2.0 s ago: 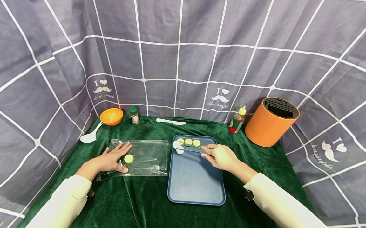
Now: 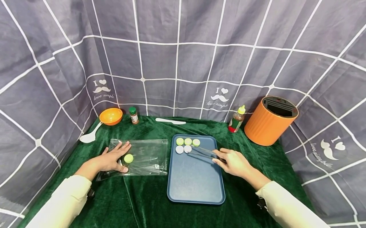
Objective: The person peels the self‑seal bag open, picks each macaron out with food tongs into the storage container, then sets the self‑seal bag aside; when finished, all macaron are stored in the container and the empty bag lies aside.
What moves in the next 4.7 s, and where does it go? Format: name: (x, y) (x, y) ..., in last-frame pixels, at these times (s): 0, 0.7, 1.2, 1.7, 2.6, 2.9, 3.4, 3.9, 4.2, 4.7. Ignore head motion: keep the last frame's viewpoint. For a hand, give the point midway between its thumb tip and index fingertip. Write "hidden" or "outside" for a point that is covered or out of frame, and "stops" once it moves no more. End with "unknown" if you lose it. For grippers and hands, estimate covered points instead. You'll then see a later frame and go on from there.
metal food tongs: (206, 154) (185, 152) (167, 157) (151, 157) (148, 158) (151, 158) (162, 154) (177, 152) (190, 149) (209, 150)
green macaron: (129, 158) (129, 158) (129, 158) (129, 158) (128, 158) (130, 157) (142, 153) (158, 150) (170, 146) (190, 145)
right hand: (214, 157) (192, 156) (174, 159) (160, 159) (155, 160) (159, 161) (169, 158) (185, 157) (197, 153) (216, 155)

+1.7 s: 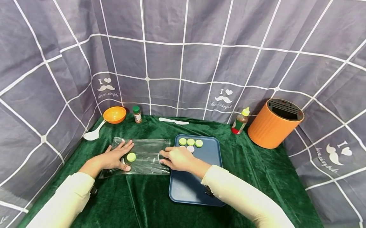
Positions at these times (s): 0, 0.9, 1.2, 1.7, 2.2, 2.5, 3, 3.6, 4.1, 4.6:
metal food tongs: (154, 156) (151, 158) (153, 158) (165, 154) (180, 152) (193, 150) (212, 152) (217, 156) stops
green macaron: (132, 156) (131, 157) (133, 156) (145, 152) (161, 150) (173, 146) (193, 146) (198, 149) stops
right hand: (162, 159) (158, 160) (162, 161) (172, 158) (188, 157) (199, 154) (219, 156) (224, 159) (224, 160) (226, 161)

